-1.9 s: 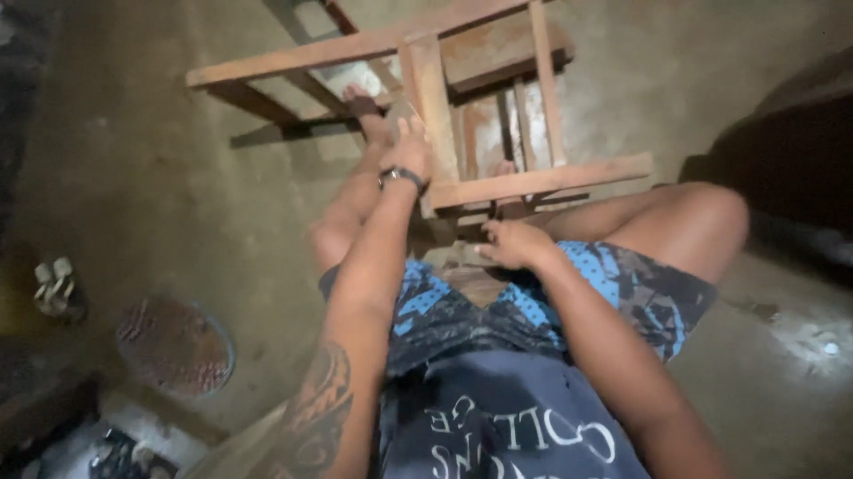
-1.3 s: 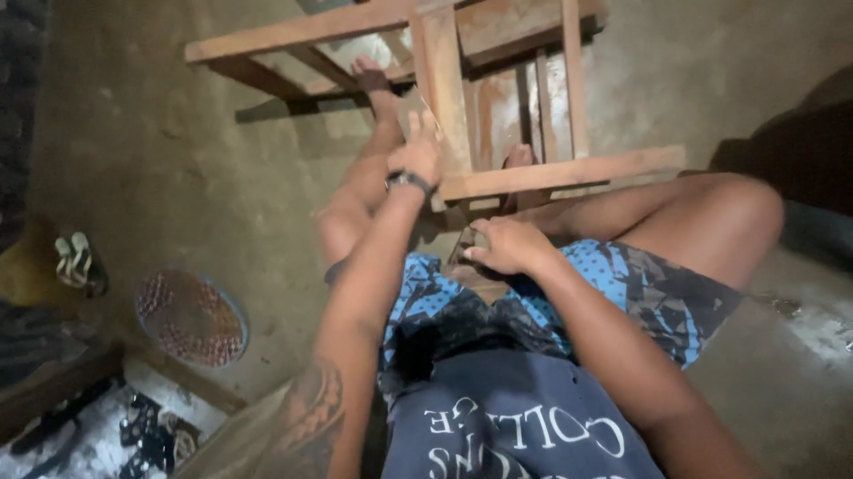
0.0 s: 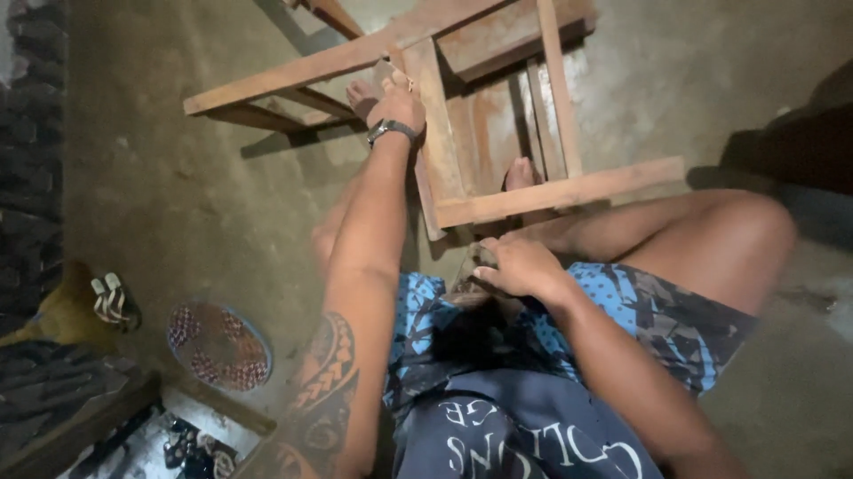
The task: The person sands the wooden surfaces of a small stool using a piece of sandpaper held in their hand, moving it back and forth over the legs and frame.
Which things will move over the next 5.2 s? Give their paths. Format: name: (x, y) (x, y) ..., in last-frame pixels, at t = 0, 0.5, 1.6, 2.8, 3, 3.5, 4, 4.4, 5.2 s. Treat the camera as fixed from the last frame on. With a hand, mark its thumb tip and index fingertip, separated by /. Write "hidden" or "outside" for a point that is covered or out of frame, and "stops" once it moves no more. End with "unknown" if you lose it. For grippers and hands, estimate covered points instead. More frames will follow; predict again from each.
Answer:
piece of sandpaper: (391, 76) (421, 201) (421, 197) (429, 227) (421, 181) (401, 101) (427, 214) (401, 88) (427, 202)
left hand: (416, 86)/(402, 73) (439, 222)/(428, 194) (430, 225)/(433, 202) (450, 254)/(438, 222) (441, 211)/(429, 182) (417, 126)/(411, 96) (443, 233)/(431, 208) (414, 105)/(402, 82) (458, 226)/(429, 194)
right hand: (476, 269)/(485, 242) (464, 293)/(468, 257) (469, 279)/(473, 253) (471, 273)/(481, 251) (470, 269)/(480, 247) (474, 264)/(486, 238) (469, 276)/(478, 243) (468, 268)/(479, 245) (472, 278)/(477, 246)

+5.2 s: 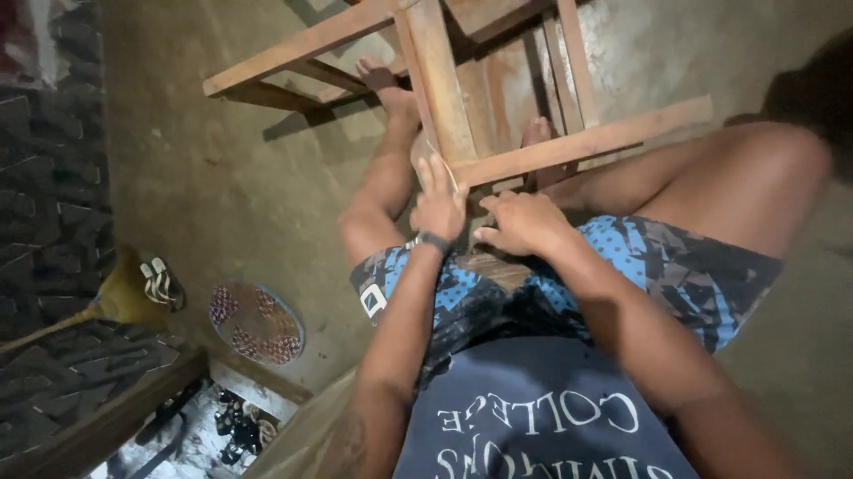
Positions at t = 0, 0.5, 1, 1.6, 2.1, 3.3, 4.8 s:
piece of sandpaper: (435, 164) (408, 64) (442, 190) (420, 99) (440, 172) (418, 120) (427, 160)
left hand: (466, 185)/(437, 156) (455, 88)/(399, 59) (460, 216)/(442, 181) (438, 117)/(414, 88) (444, 179)/(435, 157) (441, 141)/(430, 116) (438, 187)/(435, 158)

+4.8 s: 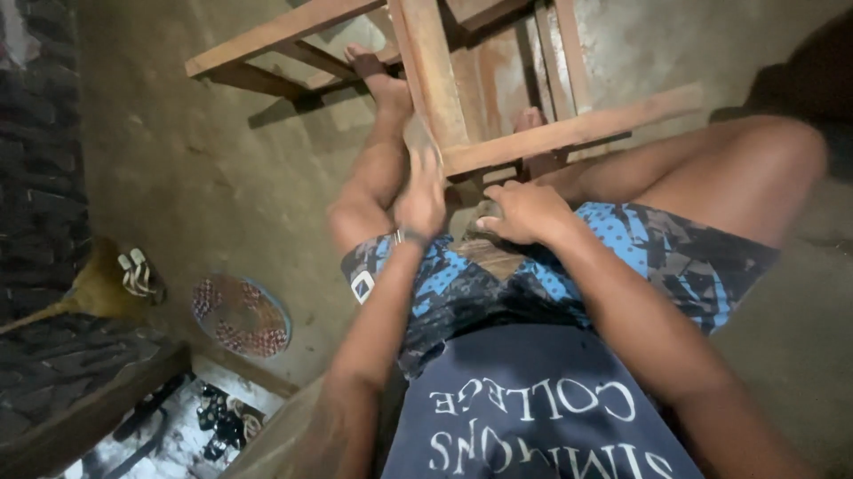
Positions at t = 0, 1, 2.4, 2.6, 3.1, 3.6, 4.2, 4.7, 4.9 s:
piece of sandpaper: (424, 146) (429, 153) (407, 64) (400, 69) (422, 152) (413, 120) (408, 69) (424, 94) (434, 161)
left hand: (436, 174)/(432, 144) (444, 193)/(438, 162) (425, 102)/(421, 74) (417, 109)/(410, 78) (449, 187)/(450, 153) (429, 147)/(430, 118) (401, 93)/(406, 73) (422, 139)/(427, 99) (449, 184)/(437, 160)
right hand: (482, 222)/(488, 193) (478, 214)/(483, 190) (631, 79)/(635, 68) (606, 93)/(613, 77) (580, 137)/(592, 112) (581, 145)/(600, 123) (578, 146)/(589, 122) (574, 134)/(586, 109) (563, 156)/(571, 125)

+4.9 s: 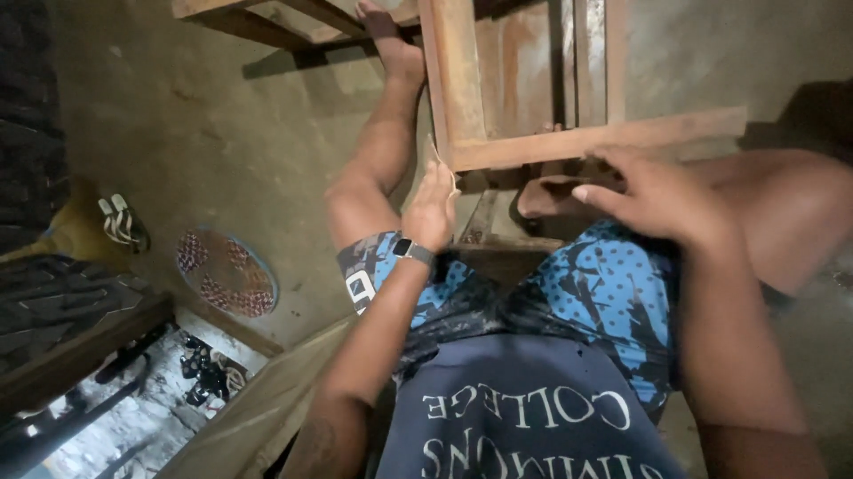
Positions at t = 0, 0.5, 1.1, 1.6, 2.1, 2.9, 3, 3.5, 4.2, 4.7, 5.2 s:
piece of sandpaper: (440, 162) outside (439, 162) outside (441, 180) outside (424, 50) (436, 122) (433, 92) (440, 119) (425, 1)
left hand: (454, 189)/(444, 161) (414, 17)/outside (456, 181)/(441, 153) outside (458, 204)/(445, 173) (433, 15)/outside (441, 67)/(392, 35) (447, 141)/(440, 111) (451, 128)/(444, 90) (472, 144)/(431, 101) (474, 17)/outside
right hand: (581, 190)/(593, 152) (589, 153)/(597, 131) (581, 174)/(593, 139) (580, 138)/(595, 109) (572, 167)/(587, 134) (564, 137)/(584, 123) (564, 148)/(578, 138) (564, 150)/(586, 112) (573, 155)/(591, 139) (569, 164)/(584, 131) (562, 144)/(579, 115)

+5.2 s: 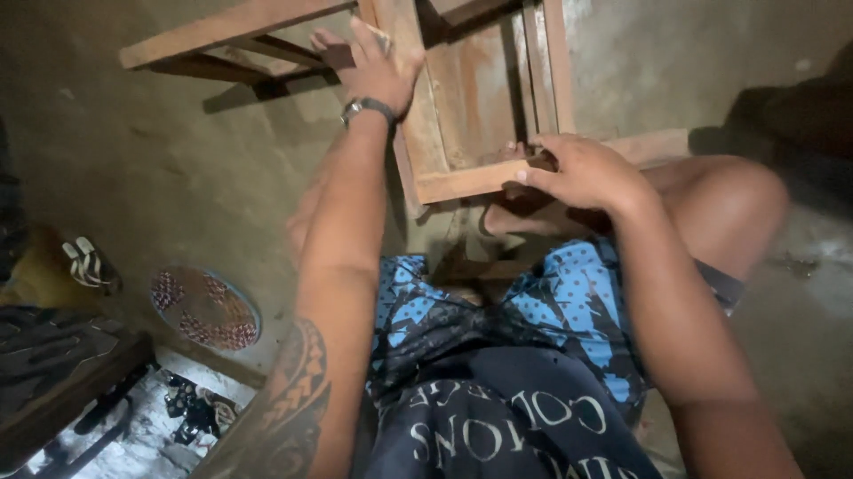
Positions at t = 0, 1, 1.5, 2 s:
piece of sandpaper: (377, 40) (380, 34) (421, 201) (400, 115)
left hand: (425, 53)/(354, 21) (421, 44)/(356, 13) (414, 199)/(403, 177) (399, 102)/(382, 97)
right hand: (518, 172)/(532, 140) (522, 176)/(527, 145) (517, 200)/(528, 166) (518, 191)/(528, 160)

